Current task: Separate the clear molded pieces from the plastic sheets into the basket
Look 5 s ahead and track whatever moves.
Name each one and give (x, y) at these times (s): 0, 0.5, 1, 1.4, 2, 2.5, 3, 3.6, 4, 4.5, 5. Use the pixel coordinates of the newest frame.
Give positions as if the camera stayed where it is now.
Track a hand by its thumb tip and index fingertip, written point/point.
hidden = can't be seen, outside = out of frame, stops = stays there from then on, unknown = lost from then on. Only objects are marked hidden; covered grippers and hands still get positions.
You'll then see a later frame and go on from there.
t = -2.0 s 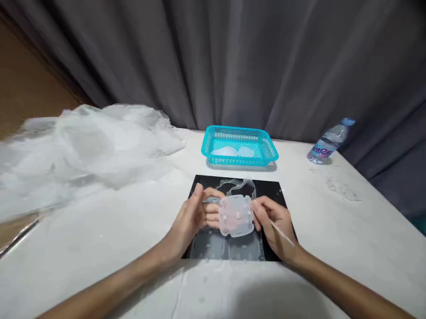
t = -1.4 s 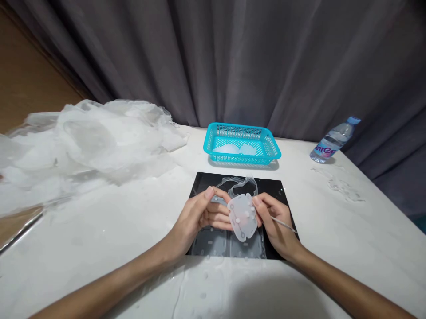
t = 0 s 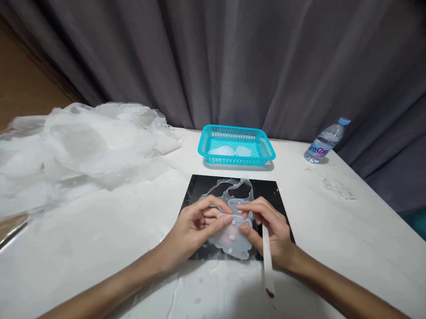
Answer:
white flat tweezers: (267, 255) (271, 263) (269, 268) (259, 265) (263, 261) (259, 257) (269, 256) (290, 241) (267, 244) (267, 243) (313, 178)
clear molded plastic sheet: (223, 244) (223, 244) (223, 244) (223, 244) (223, 244) (223, 244) (223, 244) (223, 244) (223, 244) (223, 244) (226, 231)
clear molded piece: (232, 235) (232, 226) (231, 224) (233, 221) (222, 215) (221, 229) (228, 236) (228, 229) (228, 229) (228, 230) (310, 200)
left hand: (232, 219)/(230, 219) (232, 229)/(230, 224) (234, 229)/(235, 227) (226, 227)/(229, 224) (228, 243)/(243, 235) (233, 220)/(232, 219) (237, 224)/(232, 222) (232, 217)/(234, 206) (232, 217)/(233, 207) (233, 218)/(233, 212) (235, 247)/(236, 202)
right hand: (242, 224)/(237, 210) (247, 222)/(242, 220) (248, 223)/(243, 221) (246, 221)/(240, 217) (239, 226)/(234, 224) (240, 223)/(236, 220) (243, 220)/(241, 214) (260, 201)/(248, 204) (244, 214)/(246, 224) (243, 214)/(246, 226) (306, 186)/(321, 195)

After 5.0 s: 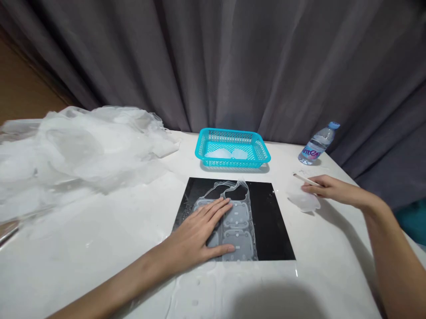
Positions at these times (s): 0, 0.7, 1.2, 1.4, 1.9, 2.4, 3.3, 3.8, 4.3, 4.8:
white flat tweezers: (307, 180) (290, 200) (272, 218) (271, 214) (269, 212) (271, 213) (267, 224) (278, 202) (287, 206) (267, 228)
clear molded piece: (304, 200) (317, 206) stops
clear molded piece: (237, 214) (237, 214) (237, 214) (237, 214) (237, 214) (237, 214) (237, 214) (242, 189) (227, 207) (229, 210)
left hand: (233, 248)/(233, 205) (233, 232)/(231, 193) (237, 228)/(239, 196) (238, 223)/(238, 194) (240, 224)/(241, 198) (239, 225)/(243, 199) (239, 224)/(243, 199) (239, 223)/(236, 184) (235, 207)/(238, 207) (236, 207)/(236, 199)
right hand: (300, 187)/(315, 196) (277, 195)/(267, 200) (247, 216)/(244, 216) (245, 215)/(244, 216) (245, 214)/(243, 215) (246, 215)/(245, 215) (247, 218)/(240, 216) (259, 184)/(251, 185) (255, 203)/(247, 193) (242, 216)/(239, 213)

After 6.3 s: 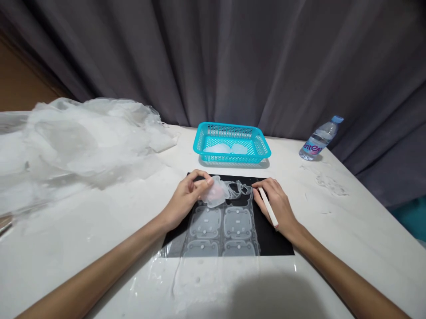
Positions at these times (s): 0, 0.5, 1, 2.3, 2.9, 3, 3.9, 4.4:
white flat tweezers: (268, 206) (273, 222) (275, 221) (247, 211) (248, 196) (254, 198) (237, 214) (237, 215)
clear molded plastic sheet: (222, 225) (220, 234) (220, 234) (221, 226) (222, 227) (222, 228) (218, 236) (218, 236)
clear molded piece: (214, 191) (226, 210) (229, 214) hidden hidden hidden hidden hidden
left hand: (215, 180)/(209, 183) (228, 196)/(222, 198) (229, 200)/(228, 203) (215, 213)/(217, 188) (217, 215)/(220, 195) (217, 216)/(220, 197) (213, 222)/(220, 190) (213, 222)/(217, 200)
right hand: (258, 189)/(254, 189) (242, 206)/(242, 211) (244, 205)/(245, 211) (231, 200)/(228, 192) (237, 190)/(233, 181) (239, 190)/(234, 180) (218, 214)/(216, 213) (218, 213)/(214, 214)

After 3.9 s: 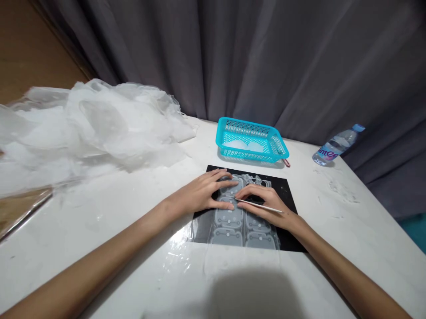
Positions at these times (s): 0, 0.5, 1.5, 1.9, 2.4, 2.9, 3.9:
white flat tweezers: (260, 206) (260, 206) (252, 217) (301, 160) (290, 178) (264, 203) (267, 204)
clear molded piece: (231, 187) (231, 187) (231, 187) (269, 156) (231, 186) (229, 190) (230, 190)
left hand: (234, 210)/(239, 182) (234, 211)/(235, 191) (234, 209)/(237, 188) (232, 208)/(234, 166) (243, 182)/(237, 185) (241, 184)/(234, 186) (242, 190)/(232, 182)
right hand: (241, 204)/(238, 202) (241, 202)/(237, 203) (238, 205)/(228, 196) (278, 151)/(271, 155) (265, 164)/(253, 166) (244, 187)/(243, 190) (246, 196)/(243, 193)

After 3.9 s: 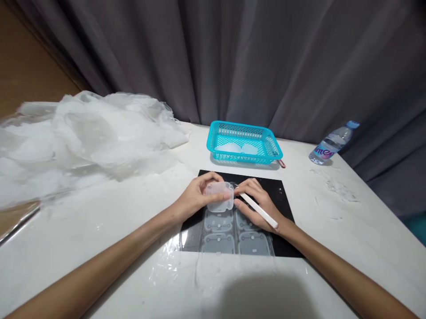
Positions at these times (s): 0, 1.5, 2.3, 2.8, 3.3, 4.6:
white flat tweezers: (258, 210) (282, 242) (331, 177) (354, 181) hidden (284, 191)
clear molded piece: (329, 207) (329, 207) (329, 207) (329, 207) hidden (245, 200)
clear molded piece: (219, 197) (236, 208) (322, 163) (333, 177) (339, 176) (339, 176)
left hand: (231, 196)/(223, 187) (234, 218)/(231, 212) (233, 218)/(235, 193) (232, 216)/(231, 191) (231, 214)/(227, 191) (245, 218)/(244, 196)
right hand: (237, 202)/(233, 199) (250, 214)/(246, 211) (322, 165)/(323, 167) (330, 177)/(336, 180) unknown

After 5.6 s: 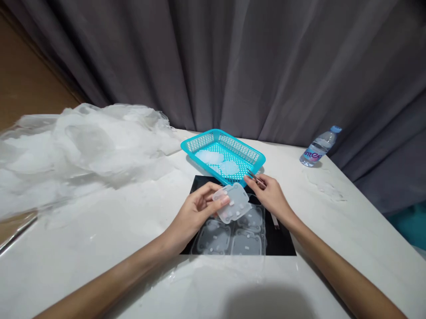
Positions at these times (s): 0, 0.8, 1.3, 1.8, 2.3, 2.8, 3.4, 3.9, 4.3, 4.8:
clear molded piece: (232, 203) (232, 212) (236, 212) (234, 216) (236, 218) (233, 218) (231, 221) (227, 222) (228, 227) (231, 222)
pink thread snips: (256, 180) (265, 231) (263, 243) (259, 247) (256, 245) (263, 251) (263, 251) (271, 230) (260, 207) (253, 223)
left hand: (231, 197)/(227, 199) (233, 213)/(235, 203) (230, 215)/(236, 215) (234, 219)/(238, 216) (233, 220)/(235, 217) (232, 222)/(233, 211) (232, 228)/(232, 212) (234, 217)/(233, 217) (233, 221)/(234, 221) (233, 226)/(238, 224)
right hand: (247, 177)/(256, 188) (247, 212)/(241, 208) (249, 218)/(241, 209) (247, 220)/(240, 211) (246, 223)/(241, 219) (251, 222)/(247, 218) (251, 222)/(246, 219) (247, 225)/(243, 226) (262, 214)/(243, 207) (255, 226)/(243, 210)

